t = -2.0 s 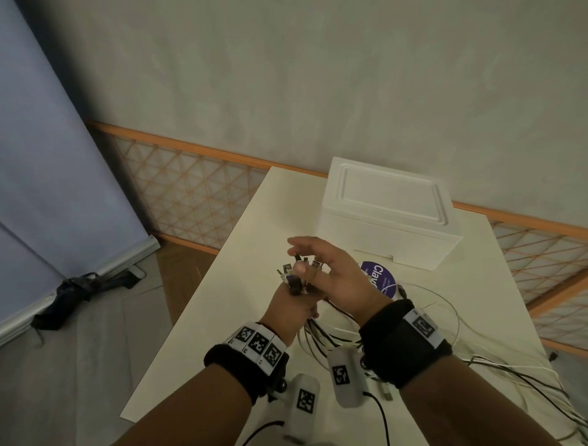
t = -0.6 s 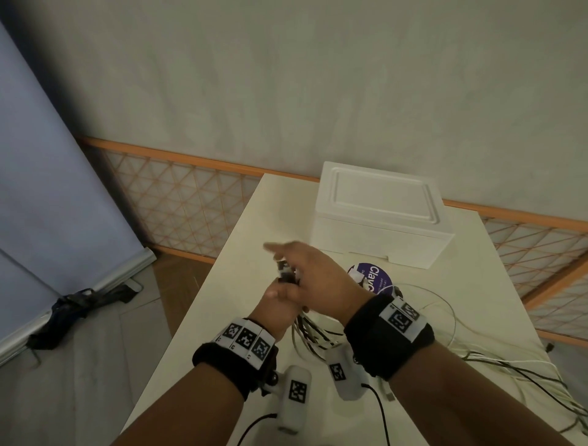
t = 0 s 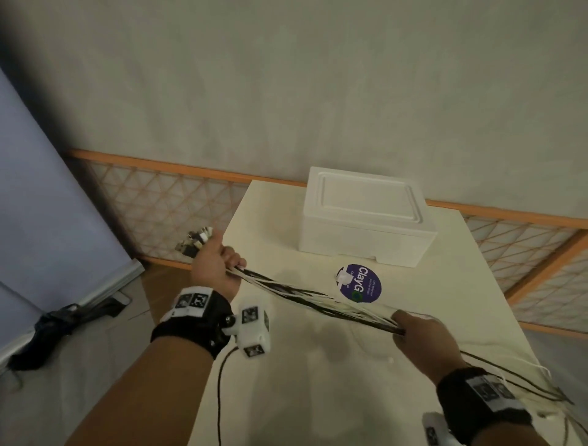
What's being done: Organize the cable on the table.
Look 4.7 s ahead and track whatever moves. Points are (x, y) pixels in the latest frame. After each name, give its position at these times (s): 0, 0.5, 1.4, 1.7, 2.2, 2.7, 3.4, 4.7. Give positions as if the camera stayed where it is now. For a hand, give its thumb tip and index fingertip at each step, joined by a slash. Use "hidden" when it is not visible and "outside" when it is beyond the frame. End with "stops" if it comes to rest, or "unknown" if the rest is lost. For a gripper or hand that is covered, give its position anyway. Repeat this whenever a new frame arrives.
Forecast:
bundle of black and white cables: (317, 302) (295, 279) (330, 311) (334, 305) (325, 302) (337, 312) (316, 274) (325, 295)
left hand: (218, 228)/(221, 249) (290, 248)/(308, 242) (287, 251)/(300, 266) (259, 236)/(278, 250) (262, 214)/(268, 242) (235, 215)/(245, 239) (302, 225)/(324, 253) (273, 220)/(283, 251)
right hand: (395, 333)/(395, 326) (294, 288)/(293, 285) (354, 331)/(356, 326) (384, 310)/(388, 305) (345, 314)/(352, 326) (393, 330)/(411, 297) (310, 279)/(307, 261) (342, 317)/(346, 324)

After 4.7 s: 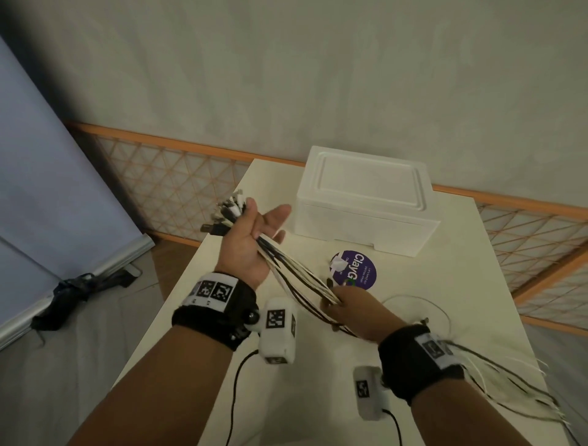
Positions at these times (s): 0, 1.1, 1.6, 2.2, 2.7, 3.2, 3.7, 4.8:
bundle of black and white cables: (303, 283) (301, 272) (328, 294) (312, 301) (343, 290) (299, 295) (283, 246) (288, 262)
left hand: (250, 202)/(256, 236) (269, 201)/(268, 234) (225, 211)/(229, 241) (253, 200)/(259, 232) (220, 184)/(233, 208) (173, 173)/(190, 202) (127, 154)/(149, 177) (266, 226)/(266, 232)
right hand: (324, 306)/(327, 313) (296, 288)/(309, 292) (407, 316)/(413, 314) (331, 314)/(333, 325) (444, 339)/(442, 331) (369, 323)/(373, 322) (383, 323)/(402, 262) (294, 273)/(308, 275)

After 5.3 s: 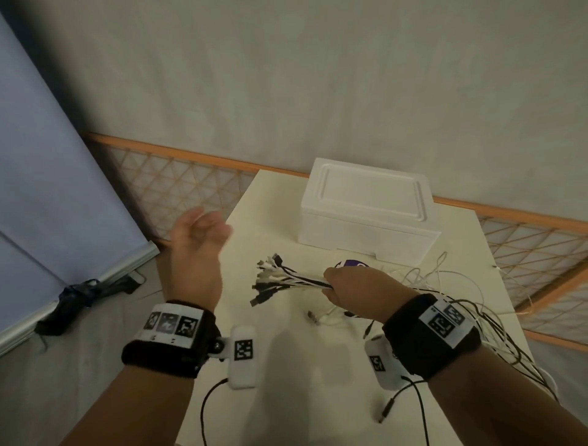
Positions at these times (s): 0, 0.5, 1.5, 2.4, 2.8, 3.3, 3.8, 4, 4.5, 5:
bundle of black and white cables: (308, 281) (327, 308) (301, 286) (282, 292) (291, 305) (306, 284) (308, 254) (312, 258) (290, 228) (283, 239)
left hand: (227, 225)/(205, 211) (336, 338)/(345, 281) (320, 255)/(337, 230) (287, 249)/(284, 234) (309, 277)/(297, 279) (324, 303)/(318, 309) (330, 271)/(325, 279) (337, 282)/(324, 292) (298, 237)/(298, 252) (265, 240)/(263, 254)
right hand: (324, 285)/(333, 282) (329, 315)/(325, 313) (305, 263)/(294, 252) (293, 306)/(294, 306) (299, 310)/(305, 299) (298, 290)/(292, 274) (311, 225)/(300, 245) (310, 215)/(309, 247) (304, 271)/(311, 265) (399, 359)/(417, 328)

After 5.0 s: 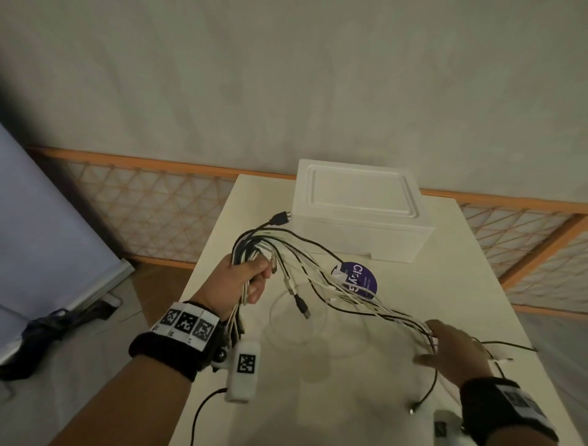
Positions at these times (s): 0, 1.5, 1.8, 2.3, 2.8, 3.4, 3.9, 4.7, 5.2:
bundle of black and white cables: (280, 253) (286, 283) (273, 274) (271, 304) (303, 308) (292, 302) (286, 307) (289, 316) (300, 320)
left hand: (266, 261)/(266, 276) (309, 258)/(314, 246) (286, 269)/(288, 250) (286, 299)/(268, 310) (324, 348)/(322, 322) (304, 329)/(304, 340) (280, 324)/(274, 315) (286, 341)/(281, 337) (303, 372)/(308, 371)
right hand: (411, 362)/(422, 327) (294, 343)/(294, 331) (297, 329)/(300, 324) (293, 328)/(304, 314) (306, 290)/(310, 288) (323, 299)/(299, 283) (338, 317)/(336, 310) (310, 311)/(295, 288) (301, 311)/(300, 315)

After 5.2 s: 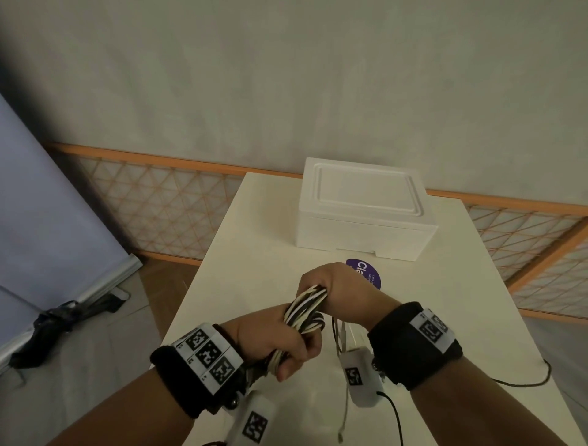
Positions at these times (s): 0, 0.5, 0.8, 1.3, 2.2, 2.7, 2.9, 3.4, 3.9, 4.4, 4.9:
bundle of black and white cables: (305, 308) (299, 295) (294, 288) (243, 261) (292, 303) (296, 308) (293, 309) (296, 308) (299, 314) (282, 304) (281, 324)
left hand: (308, 355)/(313, 355) (294, 327)/(297, 329) (294, 313)/(290, 318) (243, 284)/(246, 282) (286, 338)/(292, 337) (291, 349)/(297, 348) (286, 338)/(288, 342) (306, 331)/(296, 336) (306, 341)/(304, 346) (294, 326)/(292, 329) (296, 290)/(285, 313)
right hand: (306, 300)/(305, 304) (317, 295)/(301, 276) (312, 280)/(302, 273) (383, 348)/(394, 313) (311, 293)/(302, 293) (287, 282)/(305, 292) (305, 294)/(295, 277) (311, 308)/(297, 295) (309, 302)/(294, 300) (314, 319)/(281, 270) (317, 330)/(312, 321)

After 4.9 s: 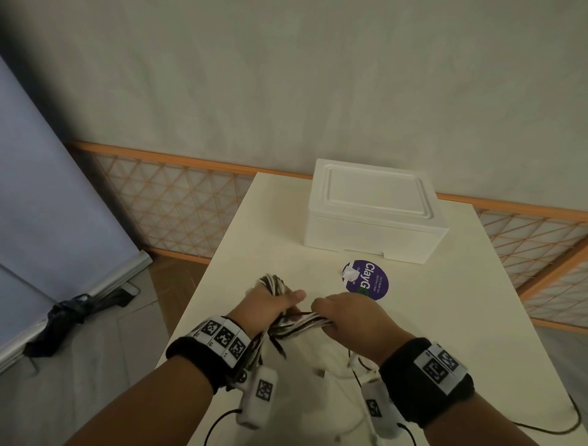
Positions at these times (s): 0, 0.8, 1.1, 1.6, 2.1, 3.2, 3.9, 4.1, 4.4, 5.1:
bundle of black and white cables: (289, 319) (279, 299) (285, 293) (294, 298) (288, 273) (334, 277) (309, 282) (312, 291) (309, 289) (326, 275)
left hand: (305, 286)/(293, 309) (292, 256)/(292, 279) (313, 276)/(305, 292) (305, 284)/(310, 283) (308, 278)/(311, 286) (295, 275)/(280, 285) (320, 300)/(320, 297) (319, 306)/(307, 311) (297, 297)/(286, 305) (257, 259)/(249, 268)
right hand: (325, 327)/(321, 318) (296, 330)/(299, 296) (294, 315)/(307, 292) (294, 324)/(294, 268) (284, 324)/(281, 293) (417, 310)/(410, 299) (316, 278)/(315, 276) (315, 286)/(319, 280) (321, 297)/(315, 287) (388, 323)/(395, 309)

